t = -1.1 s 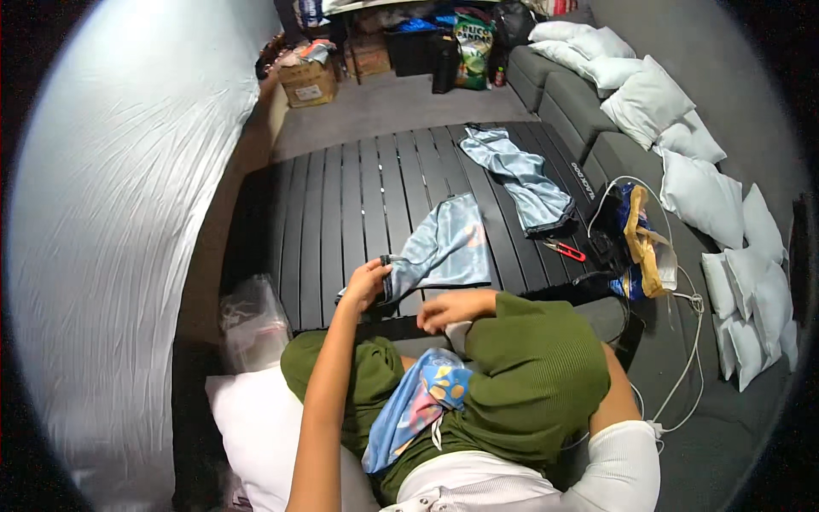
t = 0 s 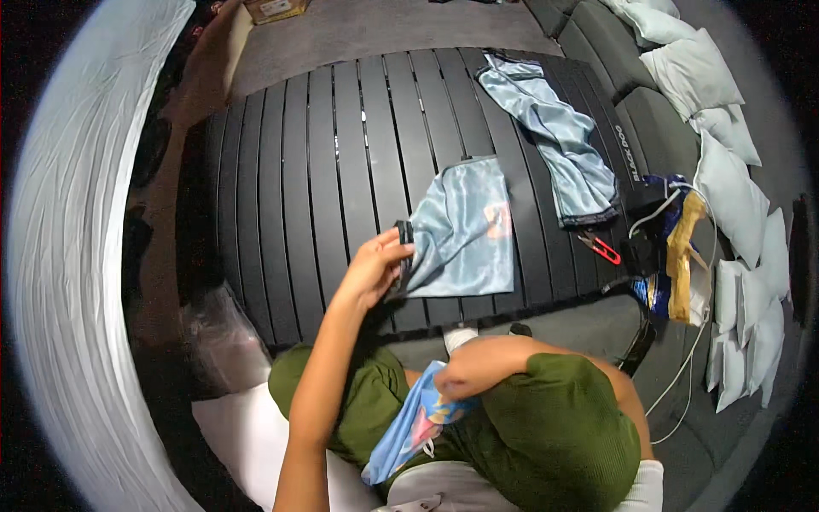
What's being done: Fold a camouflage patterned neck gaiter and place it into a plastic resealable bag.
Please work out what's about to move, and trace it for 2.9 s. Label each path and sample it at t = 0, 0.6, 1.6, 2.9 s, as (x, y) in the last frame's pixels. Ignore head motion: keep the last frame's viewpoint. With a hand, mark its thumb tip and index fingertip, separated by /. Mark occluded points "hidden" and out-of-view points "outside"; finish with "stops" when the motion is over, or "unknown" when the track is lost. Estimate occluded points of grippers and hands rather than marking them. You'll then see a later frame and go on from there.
light blue patterned neck gaiter with black trim: (458, 234) (451, 220) (428, 227) (437, 223)
red thread snips: (600, 248) hidden (501, 243) (464, 321)
left hand: (410, 247)/(416, 234) (421, 258)/(427, 228) (397, 250)/(359, 202) (424, 290)/(403, 215)
right hand: (457, 402)/(454, 387) (600, 246)/(605, 221) (507, 242)/(498, 240) (461, 310)/(431, 268)

